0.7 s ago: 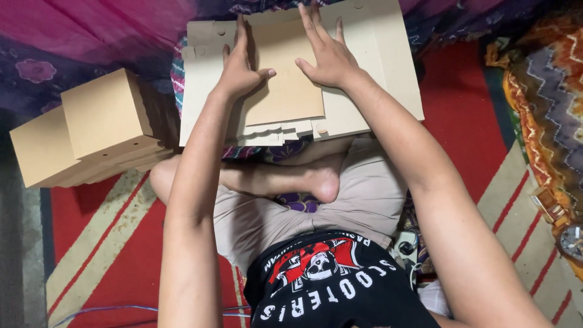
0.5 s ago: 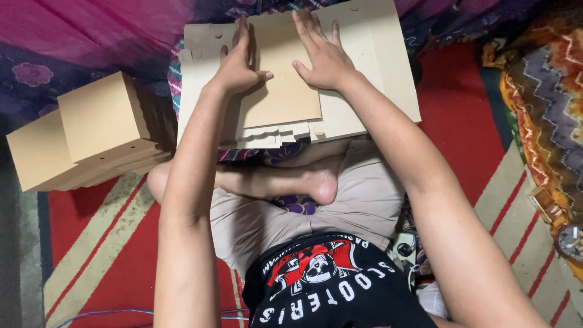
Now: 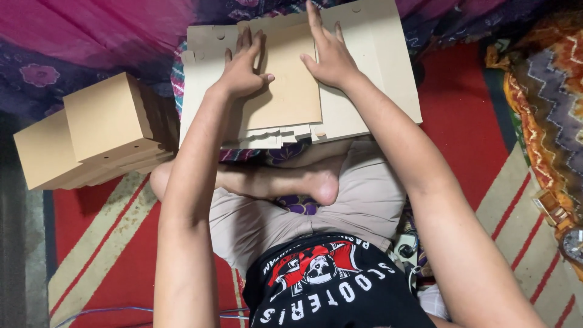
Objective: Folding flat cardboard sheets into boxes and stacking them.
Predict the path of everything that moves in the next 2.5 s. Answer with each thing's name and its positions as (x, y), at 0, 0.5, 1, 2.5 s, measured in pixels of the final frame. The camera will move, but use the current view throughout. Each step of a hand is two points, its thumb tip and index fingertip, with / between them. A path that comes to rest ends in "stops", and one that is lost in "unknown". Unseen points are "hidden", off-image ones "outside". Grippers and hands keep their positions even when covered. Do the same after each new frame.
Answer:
tan cardboard box blank: (282, 77) (272, 91) (256, 98) (256, 92)
left hand: (267, 79)/(259, 31) (260, 91)/(263, 50) (239, 92)/(260, 44) (242, 82)/(273, 48)
right hand: (306, 56)/(310, 6) (317, 46)/(304, 33) (307, 52)/(298, 43) (294, 54)/(294, 45)

